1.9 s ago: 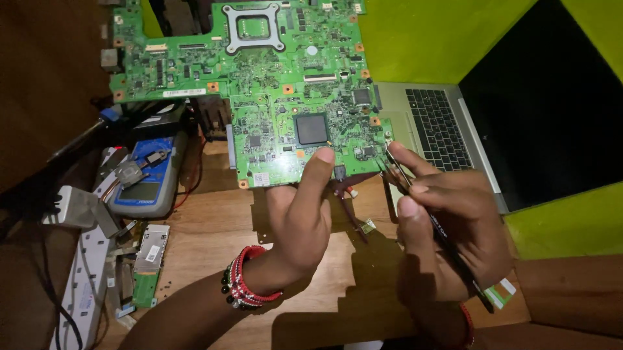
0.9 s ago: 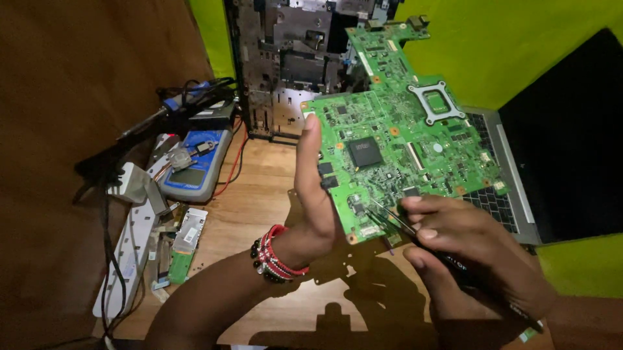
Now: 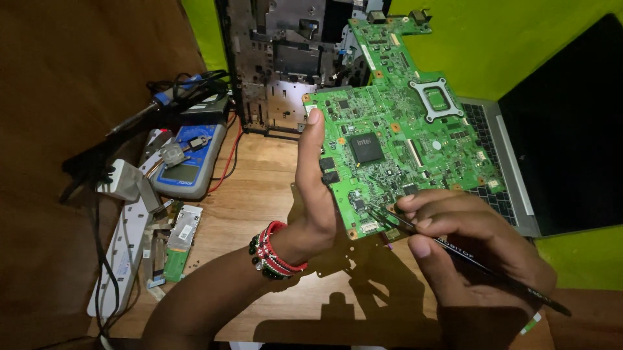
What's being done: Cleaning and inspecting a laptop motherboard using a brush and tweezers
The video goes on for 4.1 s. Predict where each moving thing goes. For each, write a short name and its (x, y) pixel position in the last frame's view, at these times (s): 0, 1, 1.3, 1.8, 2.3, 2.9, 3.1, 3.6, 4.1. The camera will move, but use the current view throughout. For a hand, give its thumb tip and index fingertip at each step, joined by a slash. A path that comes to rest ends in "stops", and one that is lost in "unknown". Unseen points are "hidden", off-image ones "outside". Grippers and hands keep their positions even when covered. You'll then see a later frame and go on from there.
left hand: (312, 112)/(375, 124) (317, 113)/(378, 113) (315, 114)/(378, 123) (316, 111)/(378, 120) (316, 111)/(380, 121) (312, 117)/(369, 126) (315, 113)/(384, 121) (317, 127)/(369, 131) (315, 116)/(375, 138)

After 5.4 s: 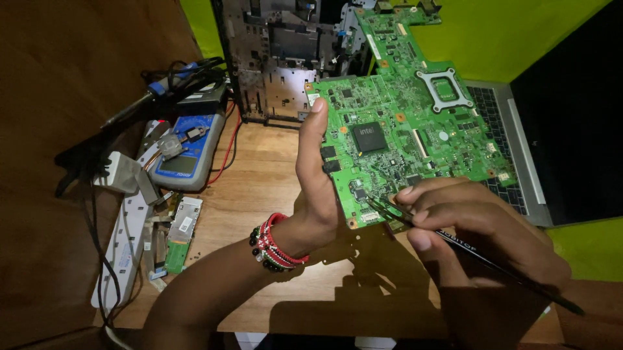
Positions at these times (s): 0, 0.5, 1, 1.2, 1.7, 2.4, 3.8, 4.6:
left hand: (318, 100)/(390, 112) (316, 98)/(388, 105) (321, 99)/(384, 105) (321, 99)/(389, 100) (321, 100)/(388, 99) (321, 98)/(382, 118) (321, 98)/(372, 117) (322, 100)/(391, 111)
right hand: (420, 221)/(416, 224) (418, 210)/(413, 223) (414, 216)/(419, 223) (415, 215)/(418, 223) (414, 228)/(417, 221) (432, 217)/(418, 223) (417, 211)/(413, 222) (423, 221)/(424, 216)

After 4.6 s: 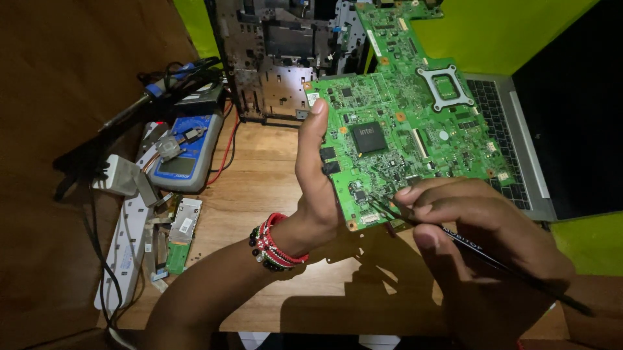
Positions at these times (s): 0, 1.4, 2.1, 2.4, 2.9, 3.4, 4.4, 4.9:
left hand: (318, 99)/(389, 109) (319, 100)/(391, 115) (321, 104)/(381, 108) (320, 103)/(380, 106) (320, 104)/(374, 103) (319, 103)/(376, 104) (323, 103)/(387, 115) (323, 101)/(387, 118)
right hand: (421, 222)/(423, 217) (422, 222)/(413, 219) (424, 221)/(413, 223) (418, 219)/(412, 220) (419, 220)/(413, 224) (423, 224)/(414, 225) (411, 219)/(406, 224) (425, 223)/(417, 226)

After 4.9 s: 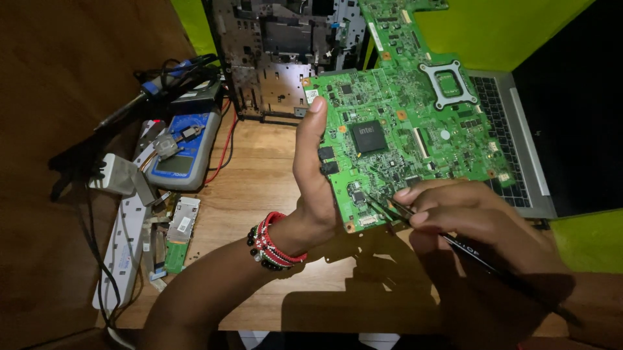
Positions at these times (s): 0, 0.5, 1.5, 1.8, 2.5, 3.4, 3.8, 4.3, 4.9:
green laptop motherboard: (403, 117) (421, 116) (422, 118) (424, 115) (428, 121) (425, 116) (423, 113) (370, 188) (297, 231)
black tweezers: (469, 255) (474, 272) (475, 271) (482, 269) (475, 268) (476, 259) (491, 262) outside outside
left hand: (320, 97)/(387, 115) (326, 96)/(410, 128) (327, 98)/(402, 111) (321, 99)/(378, 94) (329, 113)/(415, 126) (332, 123)/(368, 101) (331, 102)/(395, 116) (280, 187)/(337, 156) (252, 235)/(272, 234)
right hand: (426, 225)/(418, 228) (425, 259)/(422, 243) (420, 238)/(412, 244) (430, 241)/(435, 230) (424, 232)/(426, 244) (421, 219)/(415, 227) (432, 227)/(431, 231) (587, 238)/(508, 219) outside

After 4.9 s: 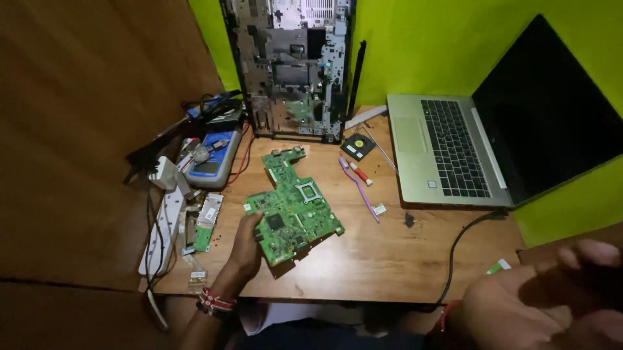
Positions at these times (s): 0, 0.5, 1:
black tweezers: (508, 238) (444, 242) (248, 275)
left hand: (259, 211)/(274, 212) (280, 221)/(263, 215) (250, 290)/(265, 266)
right hand: (620, 325)/outside (391, 238)/(385, 223) (286, 295)/(271, 269)

